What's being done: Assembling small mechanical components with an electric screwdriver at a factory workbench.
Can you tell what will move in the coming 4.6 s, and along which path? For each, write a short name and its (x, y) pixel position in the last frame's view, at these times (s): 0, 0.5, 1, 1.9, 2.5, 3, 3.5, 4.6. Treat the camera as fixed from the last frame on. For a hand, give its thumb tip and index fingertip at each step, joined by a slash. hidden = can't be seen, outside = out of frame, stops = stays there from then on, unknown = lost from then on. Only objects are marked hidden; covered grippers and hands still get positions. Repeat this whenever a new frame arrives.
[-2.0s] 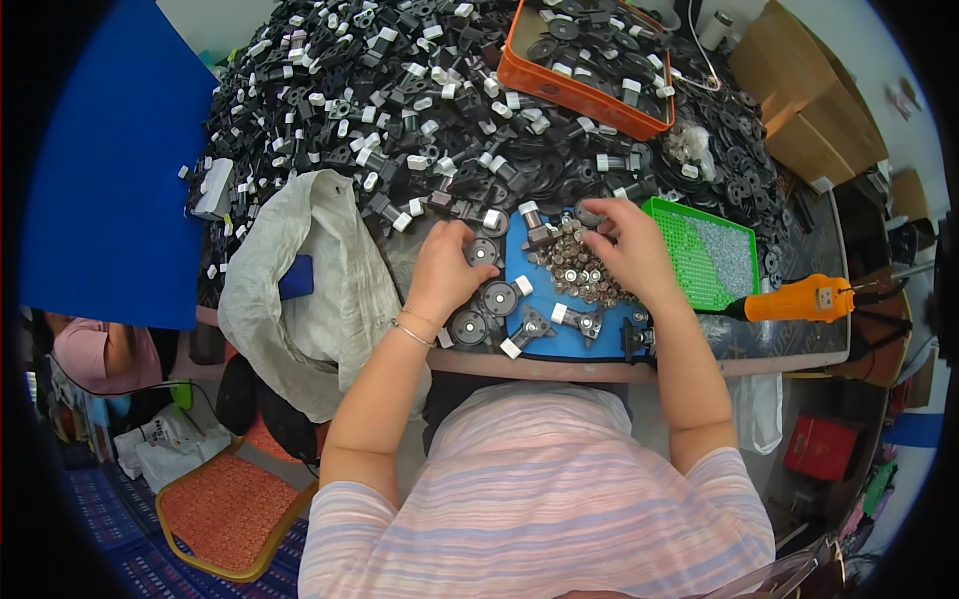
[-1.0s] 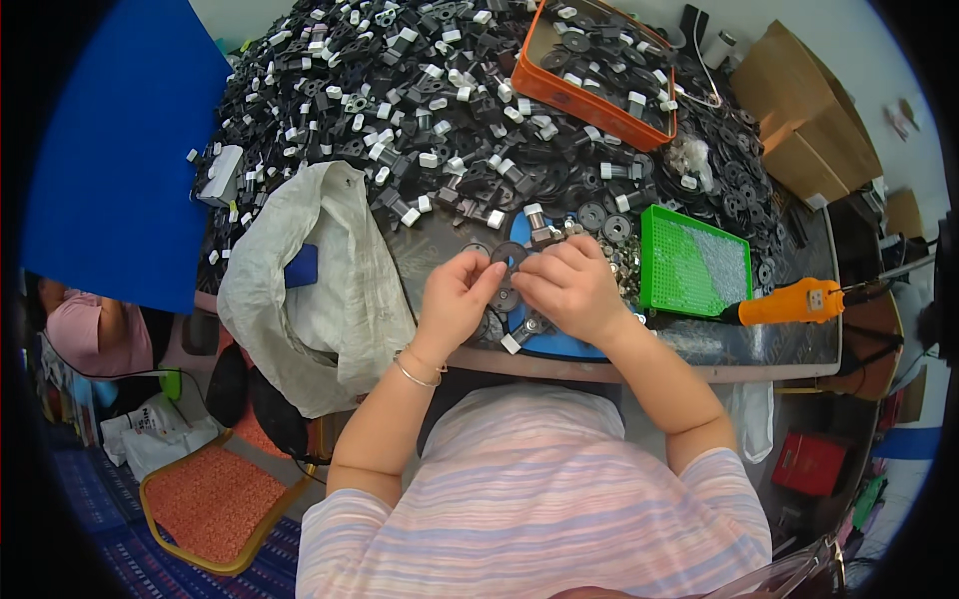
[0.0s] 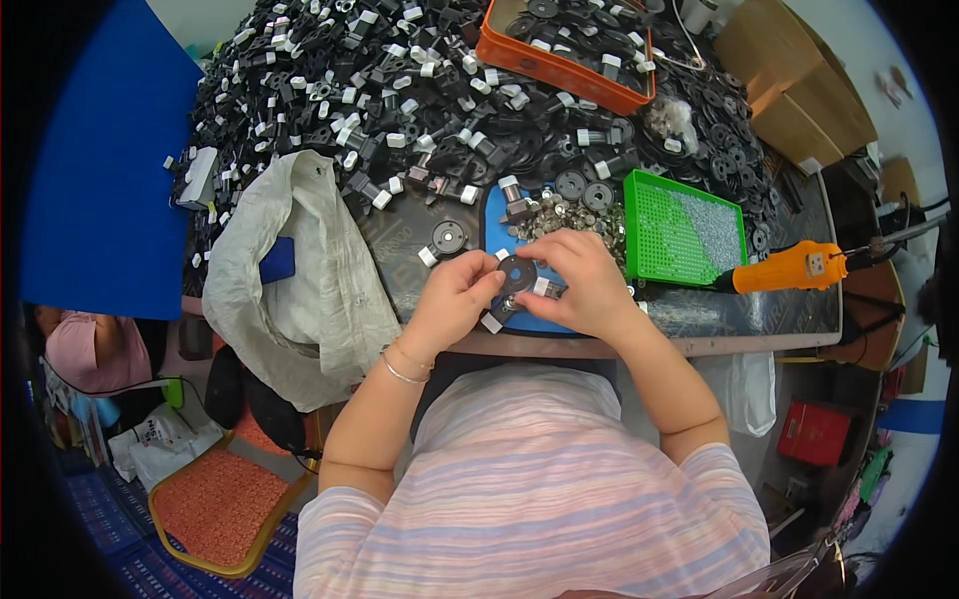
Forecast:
black plastic disc: (517, 274) (522, 301) (515, 302) stops
black plastic disc: (598, 196) (598, 196) (598, 196) (595, 200) (565, 299) (564, 298) (570, 297) (562, 297)
left hand: (503, 273)/(503, 278) (502, 291)/(491, 283) (495, 294)/(487, 285) (510, 315)/(503, 301) (518, 318)/(512, 302) (518, 316)/(513, 300) (518, 311)/(513, 295) (502, 228)/(515, 199)
right hand: (524, 298)/(524, 257) (526, 322)/(526, 284) (521, 326)/(523, 288) (599, 219)/(608, 191) (586, 320)/(558, 283) (564, 326)/(568, 285) (568, 322)/(573, 281) (574, 211)/(580, 194)

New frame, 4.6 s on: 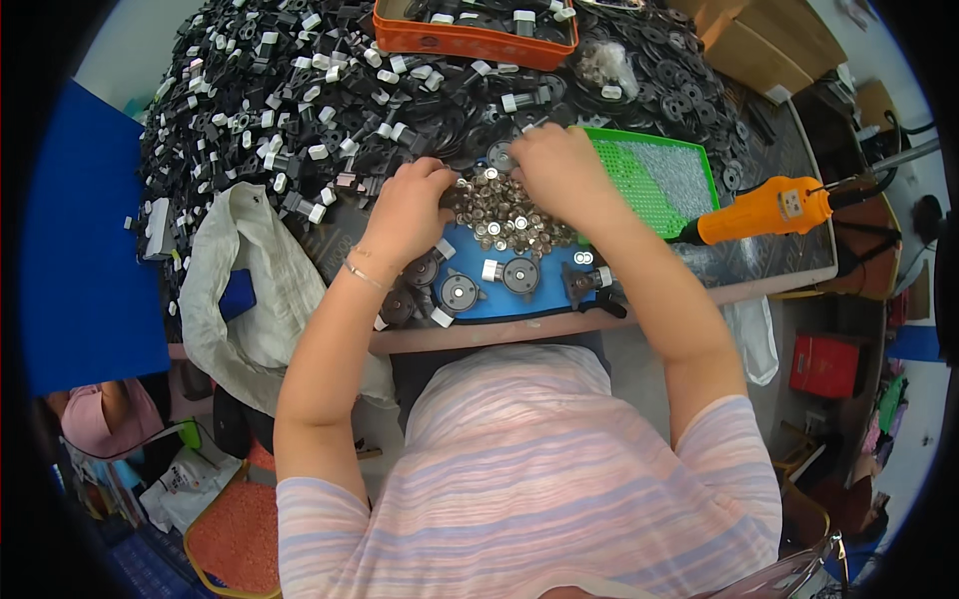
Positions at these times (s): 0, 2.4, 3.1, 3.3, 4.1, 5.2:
orange electric screwdriver: (767, 210) (776, 214) (746, 198) (744, 197) (717, 266) (746, 205)
left hand: (444, 214)/(452, 182) (572, 306)/(579, 269) (580, 302)/(580, 264) stops
right hand: (517, 182)/(521, 163) (722, 202)/(743, 171) (694, 182)/(719, 165) (693, 184)/(716, 166) (642, 267)/(665, 237) (692, 191)/(717, 171)

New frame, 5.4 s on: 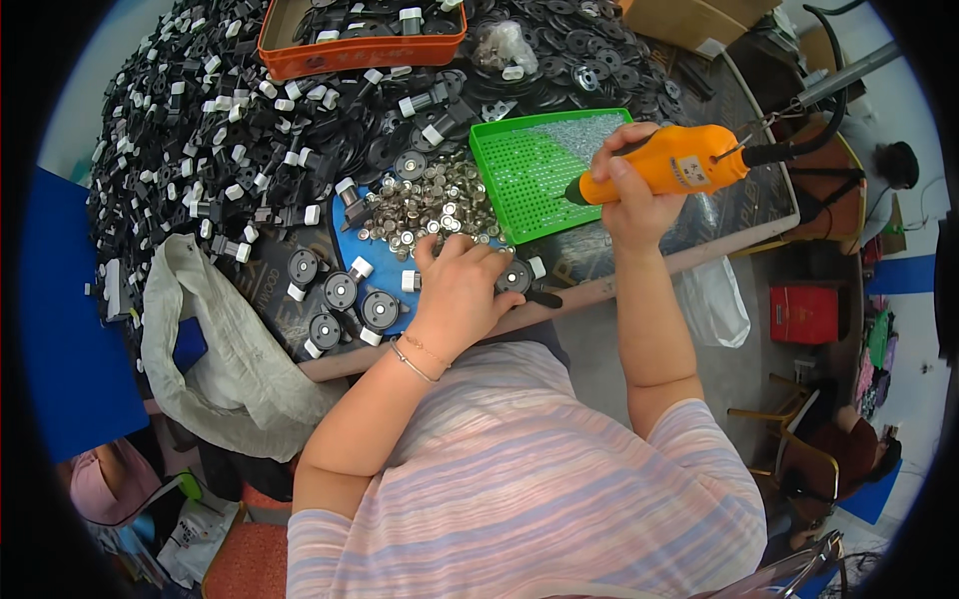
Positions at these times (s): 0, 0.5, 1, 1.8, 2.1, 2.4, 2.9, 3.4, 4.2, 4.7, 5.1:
orange electric screwdriver: (670, 163) (697, 212) (617, 255) (598, 254) (704, 200) (681, 180) (682, 179) (630, 267) (624, 248) (683, 179) (683, 179)
right hand: (606, 158)/(632, 132) (644, 225)/(657, 179) (518, 275)/(535, 235) (508, 281)/(518, 245) (639, 199)/(665, 161) (619, 178)/(646, 150) (621, 179)/(643, 147) (540, 293)/(556, 254) (548, 291)/(552, 237) (622, 179)/(646, 147) (621, 178)/(644, 147)

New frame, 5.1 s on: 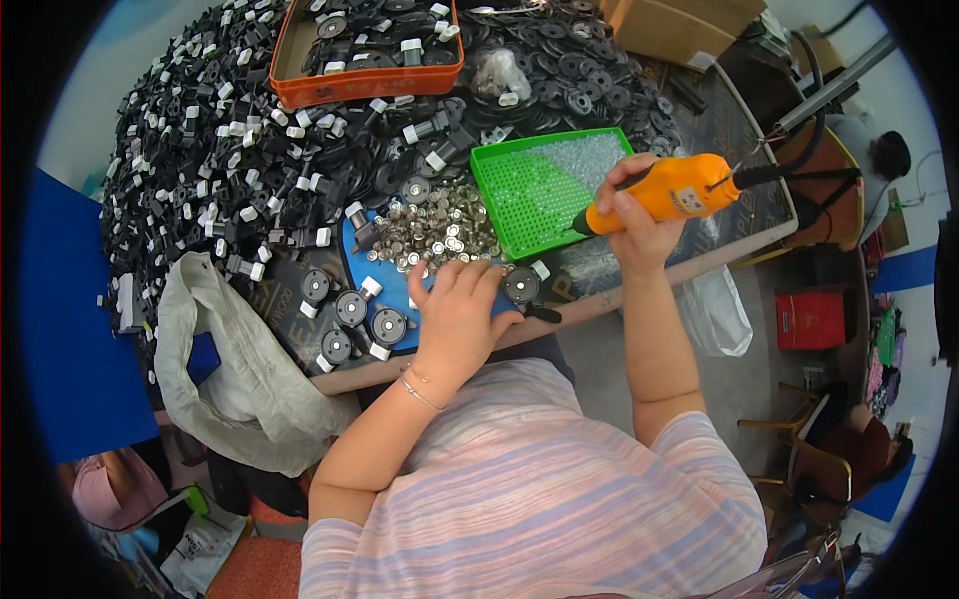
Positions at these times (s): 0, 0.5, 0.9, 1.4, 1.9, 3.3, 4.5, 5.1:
orange electric screwdriver: (670, 192) (666, 189) (691, 194) (522, 235) (514, 240) (674, 176) (642, 181) (652, 178)
black plastic disc: (440, 298) (445, 298) (446, 297) (452, 297) (453, 295) (473, 299) stops
left hand: (514, 316)/(500, 270) (459, 320)/(438, 273) (456, 322)/(436, 274) (459, 319)/(442, 284) (459, 318)/(446, 282) (483, 322)/(463, 287) stops
right hand: (611, 194)/(631, 164) (611, 191)/(630, 163) (645, 193)/(667, 161) (445, 283)/(447, 241) (445, 300)/(439, 264) (614, 180)/(633, 150) (575, 219)/(579, 175) (594, 183)/(613, 153)

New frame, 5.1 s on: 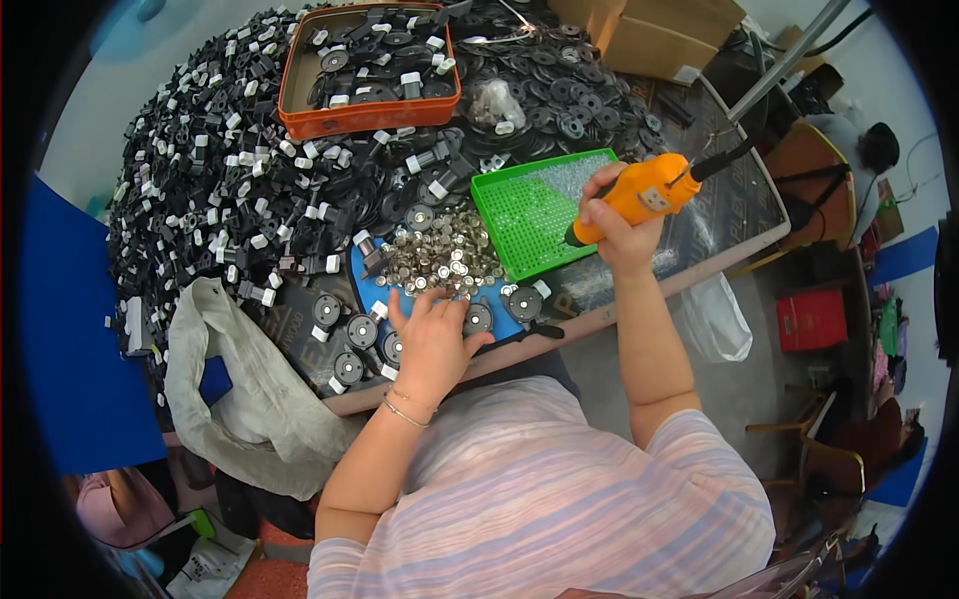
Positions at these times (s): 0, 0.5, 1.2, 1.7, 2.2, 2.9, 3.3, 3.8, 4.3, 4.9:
orange electric screwdriver: (641, 195) (677, 205) (518, 280) (629, 206) (641, 184) (664, 203) (465, 290) (422, 287) (461, 286) (453, 299)
black plastic disc: (477, 319) (477, 319) (478, 318) (479, 318) (498, 311) stops
left hand: (488, 337)/(465, 307) (489, 338)/(468, 310) (485, 325)/(472, 301) (489, 338)/(470, 309) (507, 333)/(488, 298) (446, 366)/(419, 304) (423, 372)/(400, 331) (423, 361)/(407, 330) (420, 350)/(403, 341) (412, 345)/(403, 346)
right hand: (587, 203)/(604, 174) (621, 209)/(638, 178) (450, 328)/(449, 285) (555, 237)/(571, 196) (586, 185)/(608, 161) (618, 202)/(636, 170) (393, 335)/(391, 305) (367, 333)/(362, 302) (394, 332)/(392, 287) (389, 349)/(385, 300)

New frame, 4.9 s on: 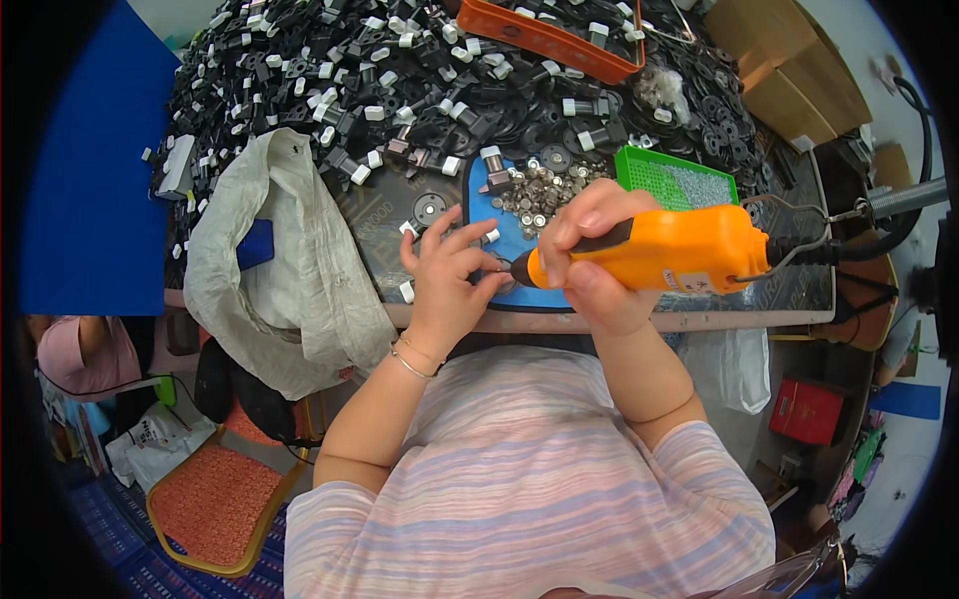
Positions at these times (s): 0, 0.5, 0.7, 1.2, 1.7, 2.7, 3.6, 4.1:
orange electric screwdriver: (662, 250) (663, 251) (663, 251) (606, 224) (563, 243) (769, 217) (766, 220) (763, 264)
black plastic disc: (496, 274) (496, 274) (496, 274) (500, 277) (493, 278) (546, 270) (558, 271) (555, 271)
left hand: (504, 279)/(495, 277) (504, 278)/(497, 274) (507, 281)/(500, 269) (510, 297)/(492, 258) (505, 288)/(494, 253) (549, 286)/(521, 251) (547, 295)/(544, 249) (552, 294)/(547, 250)

